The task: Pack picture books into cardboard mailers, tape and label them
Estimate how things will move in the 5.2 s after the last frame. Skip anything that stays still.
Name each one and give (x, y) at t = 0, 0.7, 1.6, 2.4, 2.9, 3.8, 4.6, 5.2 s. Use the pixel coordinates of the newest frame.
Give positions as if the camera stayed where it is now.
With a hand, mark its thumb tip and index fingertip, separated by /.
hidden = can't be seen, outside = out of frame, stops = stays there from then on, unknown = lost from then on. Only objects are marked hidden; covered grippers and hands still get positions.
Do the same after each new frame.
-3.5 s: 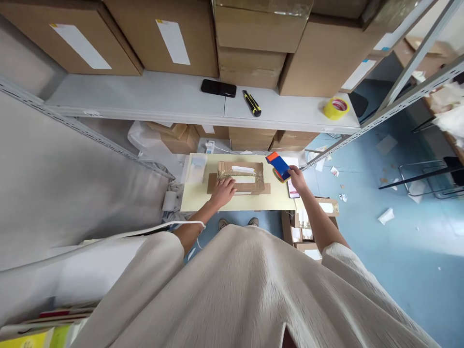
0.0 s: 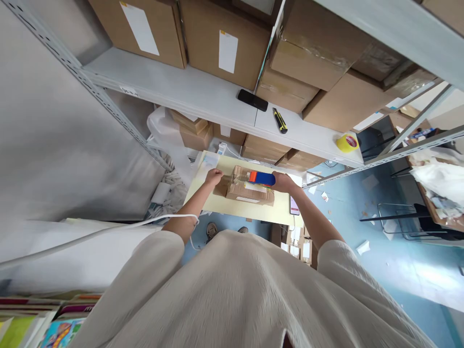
blue and orange tape dispenser: (262, 178) (250, 176) (259, 174) (297, 179) (322, 190) (310, 190) (310, 193) (298, 195)
right hand: (270, 188)/(271, 181) (269, 188)/(271, 181) (271, 188)/(269, 180) (289, 193)/(289, 186) (312, 201)/(310, 193) (287, 198)/(283, 190) (289, 194)/(287, 198) (280, 200)/(279, 200)

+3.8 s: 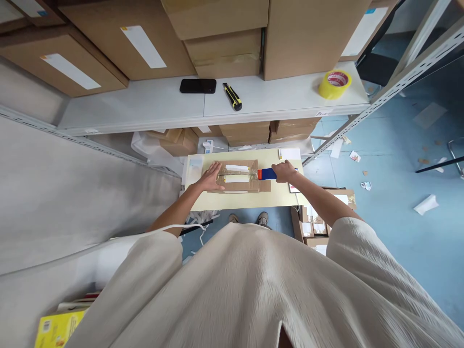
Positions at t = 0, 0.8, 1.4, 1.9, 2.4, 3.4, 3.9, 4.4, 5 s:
small cardboard box: (238, 177) (238, 176) (236, 178) (238, 176) (230, 160) (234, 175) (227, 176) (229, 172) (227, 172)
blue and orange tape dispenser: (267, 174) (278, 174) (273, 178) (269, 184) stops
left hand: (225, 189)/(221, 163) (226, 189)/(222, 163) (226, 189)/(221, 165) (221, 170)/(215, 157) (213, 168)/(207, 154) (223, 174)/(216, 161) (214, 173)/(209, 164) unknown
right hand: (278, 180)/(273, 172) (281, 174)/(283, 177) (273, 182)/(274, 182) (253, 167)/(259, 162) (249, 163)/(257, 153) (252, 170)/(255, 162) (249, 170)/(253, 164) (242, 169)/(251, 157) (245, 178)/(254, 169)

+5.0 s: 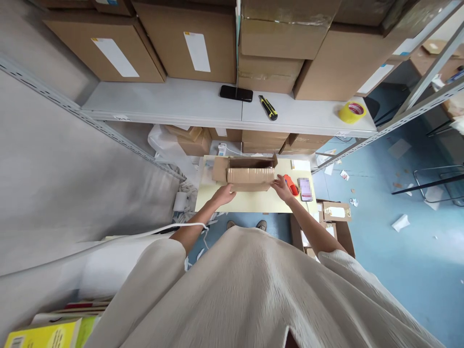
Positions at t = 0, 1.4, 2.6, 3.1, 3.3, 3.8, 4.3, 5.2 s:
translucent white packet: (207, 171) (207, 171) (207, 168) (208, 168) (209, 168) (208, 168) (208, 165) (254, 165)
left hand: (235, 192)/(235, 187) (234, 199)/(235, 182) (205, 172)/(201, 168) (202, 173)/(201, 169) (208, 174)/(210, 172) (210, 175)/(208, 172) (211, 176)/(209, 174) (238, 173)/(241, 172)
right hand: (269, 181)/(274, 174) (261, 181)/(258, 169) (265, 191)/(260, 164) (266, 192)/(261, 165) unknown

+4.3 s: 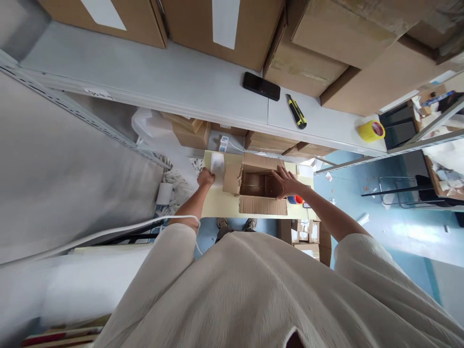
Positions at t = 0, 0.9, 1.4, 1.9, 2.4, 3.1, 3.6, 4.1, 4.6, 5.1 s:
translucent white packet: (217, 168) (288, 184) (283, 193) (286, 200) (286, 200) (286, 200) (286, 200) (286, 200) hidden hidden
left hand: (213, 176)/(211, 173) (252, 181)/(255, 180) (250, 188)/(249, 188) (238, 184)/(238, 176) (239, 194)/(228, 175) (251, 193)/(251, 186) (253, 197)/(250, 194) (253, 195)/(250, 195) (247, 187)/(245, 170) (253, 192)/(258, 181)

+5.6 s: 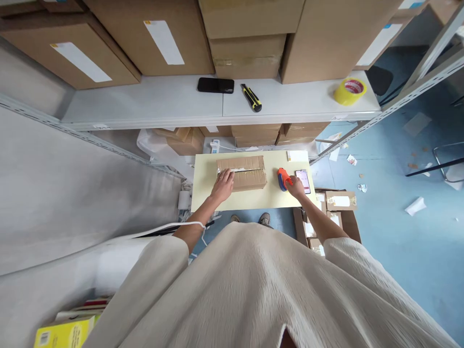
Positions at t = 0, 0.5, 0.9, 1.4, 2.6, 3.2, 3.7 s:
blue and orange tape dispenser: (283, 179) (287, 179) (289, 178) (269, 161) (258, 166) (265, 166) (254, 165)
left hand: (232, 182)/(235, 173) (232, 183)/(233, 172) (232, 182)/(232, 171) (231, 182)/(229, 170) (241, 165)/(240, 162) (258, 162)/(250, 160) (241, 165)/(233, 157)
right hand: (286, 181)/(287, 178) (281, 188)/(281, 186) (287, 182)/(286, 181) (277, 158)/(279, 162) (269, 177)/(269, 166) (270, 177)/(273, 167) (269, 174)/(266, 164)

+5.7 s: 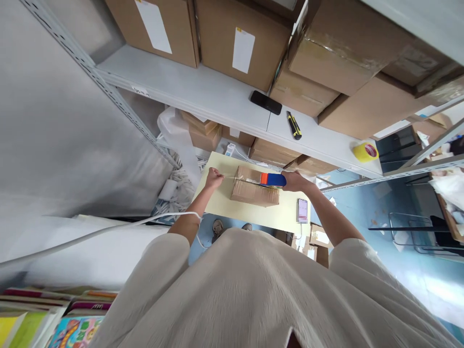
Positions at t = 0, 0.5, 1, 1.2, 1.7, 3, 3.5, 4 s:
blue and orange tape dispenser: (273, 180) (273, 180) (274, 182) (274, 182) (273, 181) (294, 188) (311, 195) (293, 196)
left hand: (223, 178)/(218, 172) (230, 181)/(227, 176) (234, 183)/(231, 176) (232, 180)/(232, 176) (248, 186)/(250, 172) (249, 191)/(246, 172) (248, 191)/(245, 172) (245, 191)/(244, 172)
right hand: (285, 188)/(283, 181) (285, 190)/(282, 183) (285, 190)/(283, 184) (285, 190)/(282, 183) (284, 190)/(281, 183) (303, 199)/(302, 192) (323, 204)/(320, 198) (303, 204)/(299, 198)

